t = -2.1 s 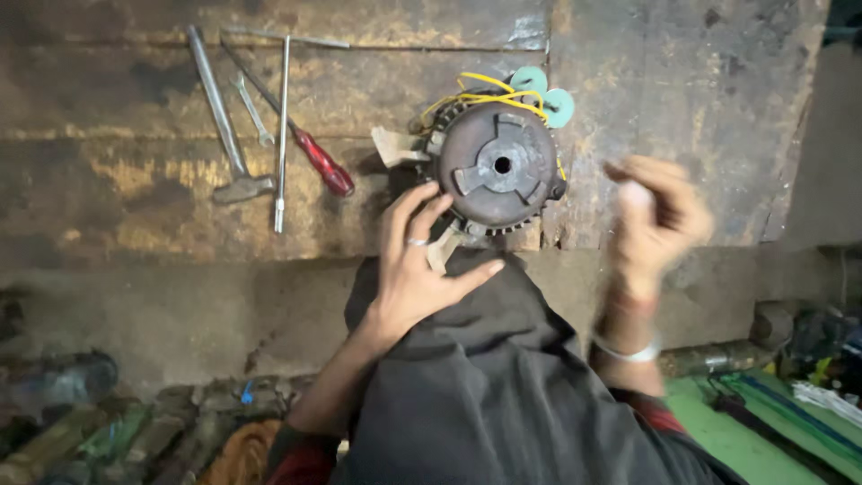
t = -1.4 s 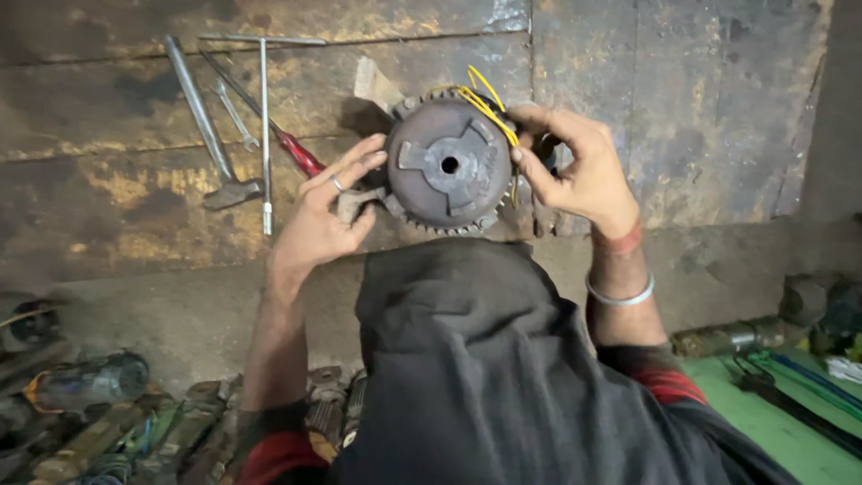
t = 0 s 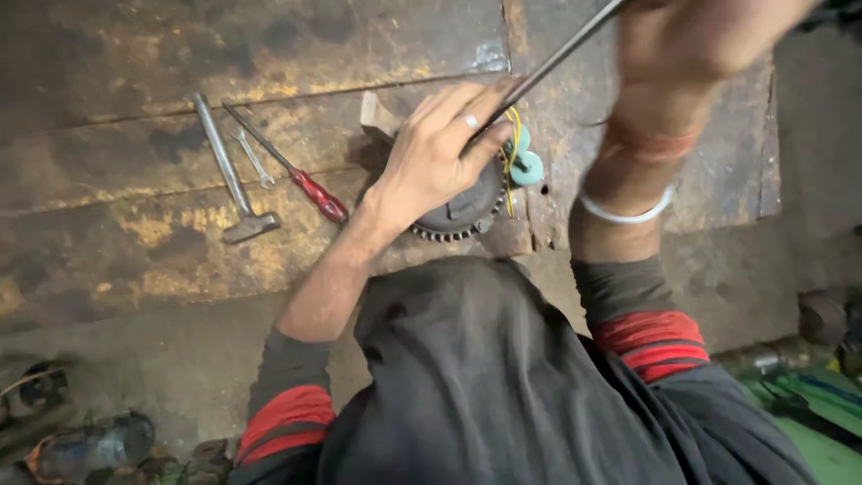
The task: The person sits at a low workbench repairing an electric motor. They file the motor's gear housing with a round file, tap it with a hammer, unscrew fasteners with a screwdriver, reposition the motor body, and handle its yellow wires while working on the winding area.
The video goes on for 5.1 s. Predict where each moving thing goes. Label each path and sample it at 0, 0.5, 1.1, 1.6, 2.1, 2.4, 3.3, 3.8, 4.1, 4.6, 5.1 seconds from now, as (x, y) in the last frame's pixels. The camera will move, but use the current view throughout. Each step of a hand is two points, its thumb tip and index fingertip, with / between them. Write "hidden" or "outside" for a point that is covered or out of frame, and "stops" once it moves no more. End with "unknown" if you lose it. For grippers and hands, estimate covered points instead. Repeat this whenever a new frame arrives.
steel T-handle socket wrench: (559, 57) (568, 75) (566, 54) outside (527, 23) outside outside outside outside (539, 101) (533, 54)
left hand: (497, 133)/(493, 96) (506, 159)/(508, 116) (507, 139)/(508, 120) (502, 135)/(497, 121) (498, 130)/(503, 108) (484, 124)/(483, 108) (461, 133)/(470, 118) (461, 135)/(473, 114) (499, 157)/(507, 111) (499, 163)/(496, 131) (500, 167)/(495, 134)

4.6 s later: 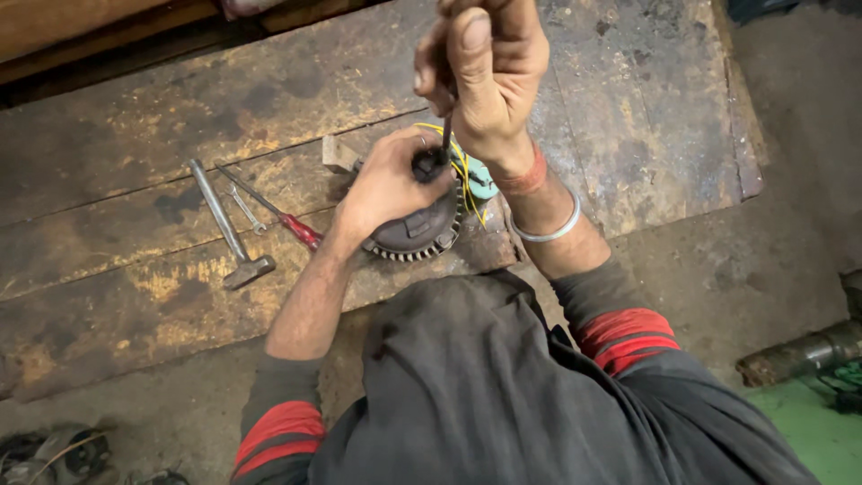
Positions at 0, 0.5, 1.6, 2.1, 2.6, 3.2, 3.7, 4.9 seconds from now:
steel T-handle socket wrench: (448, 108) (432, 69) (538, 98) (461, 98) (389, 99) (307, 75) (245, 63) hidden
small dark bolt: hidden hidden (401, 157) (359, 169) (319, 181) hidden hidden hidden
left hand: (452, 175)/(445, 146) (453, 178)/(444, 149) (420, 156)/(426, 141) (302, 178)/(310, 169) (247, 171)/(307, 135) (352, 149)/(330, 113) (358, 152)/(368, 138) (345, 180)/(341, 156)
right hand: (478, 24)/(449, 9) (457, 30)/(425, 31) (804, 22)/(711, 31) unknown

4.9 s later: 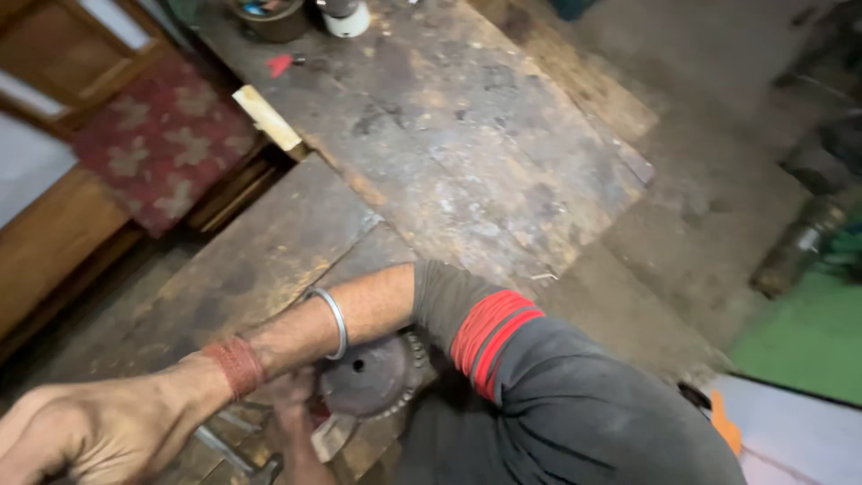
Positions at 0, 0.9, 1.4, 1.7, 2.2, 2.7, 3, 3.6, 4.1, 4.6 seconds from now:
steel T-handle socket wrench: hidden (177, 330) (238, 328) (113, 413) (250, 301) (260, 298) (291, 320) (265, 313) (240, 313) (246, 302)
left hand: (314, 354)/(301, 333) (300, 336)/(300, 327) (308, 341)/(302, 323) (314, 333)/(305, 330) (321, 334)/(318, 321) (334, 324)/(315, 323) (337, 325)/(321, 322) (334, 334)/(324, 320) (330, 329)/(322, 317) (331, 336)/(320, 320)

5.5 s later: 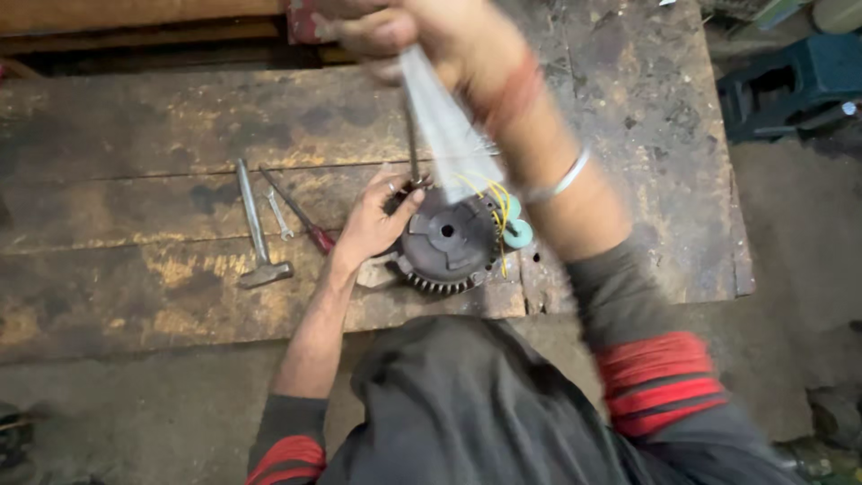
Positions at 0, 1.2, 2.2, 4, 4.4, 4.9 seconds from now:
steel T-handle socket wrench: (411, 115) (421, 121) (413, 115) (428, 124) (427, 140) (445, 149)
left hand: (421, 197)/(422, 180) (419, 202)/(420, 183) (419, 199)/(418, 182) (438, 192)/(424, 176) (431, 199)/(428, 174) (419, 193)/(422, 169)

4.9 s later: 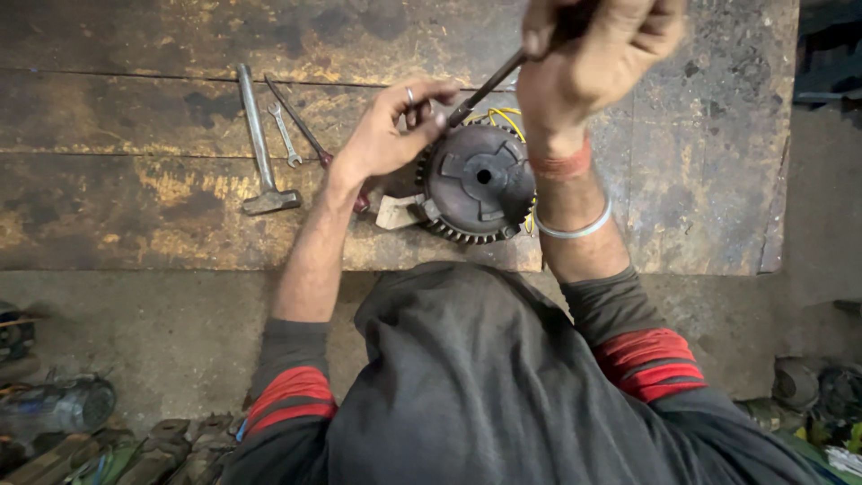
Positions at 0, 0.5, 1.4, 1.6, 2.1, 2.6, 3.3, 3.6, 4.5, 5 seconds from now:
steel T-handle socket wrench: (501, 74) (549, 79) (496, 140) (445, 142) (521, 102) (516, 122) (461, 75) (387, 64) (355, 3) (306, 271)
left hand: (449, 125)/(455, 97) (432, 136)/(437, 122) (320, 119)/(336, 126) (370, 141)/(367, 140) (444, 105)/(435, 79) (443, 106)/(436, 97) (396, 91)/(394, 73) (368, 131)/(364, 113) (395, 164)/(391, 157) (401, 208)/(394, 203)
right hand: outside (792, 34)/(704, 24) (571, 95)/(516, 92) (505, 101)/(478, 80) (532, 131)/(569, 53) (529, 132)/(567, 70) outside/(423, 88) (398, 97)/(389, 91) (270, 81)/(299, 104) (278, 249)/(327, 224)

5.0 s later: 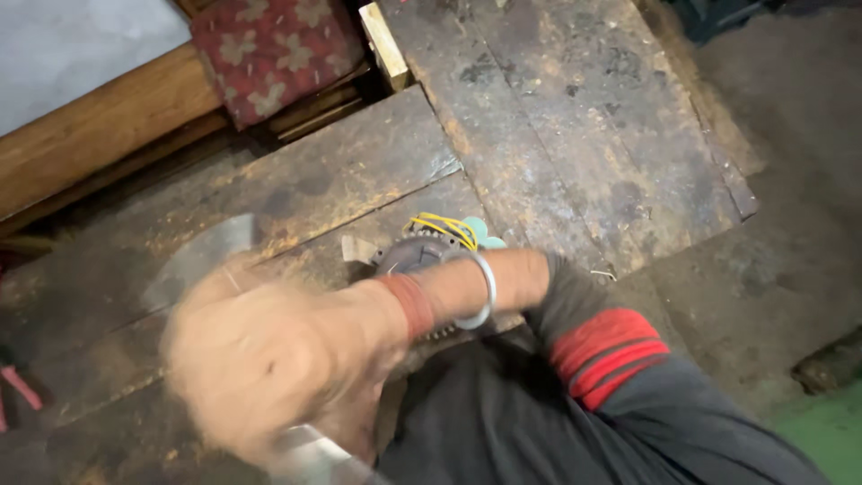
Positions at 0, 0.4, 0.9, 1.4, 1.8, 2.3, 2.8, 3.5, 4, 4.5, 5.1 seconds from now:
steel T-handle socket wrench: (303, 438) (314, 338) (275, 262) (342, 279) (311, 229) (360, 235) (352, 255) (313, 244) (328, 259) (349, 251) (385, 252)
left hand: (384, 324)/(378, 322) (388, 309)/(381, 310) (394, 303)/(389, 297) (397, 310)/(388, 301) (397, 306)/(388, 306) (409, 308)/(395, 311) (404, 310)/(398, 305) (408, 316)/(392, 307) (411, 312)/(393, 307) (402, 315)/(392, 312) (407, 307)/(390, 299)
right hand: (232, 466)/(262, 427) (257, 409)/(259, 384) (267, 249)/(234, 236) (279, 210)/(254, 354) (314, 269)/(271, 239) (360, 264)/(320, 243) (341, 213)/(297, 251) (331, 271)/(273, 300) (352, 303)/(309, 277) (328, 296)/(310, 251) (379, 182)/(346, 294)

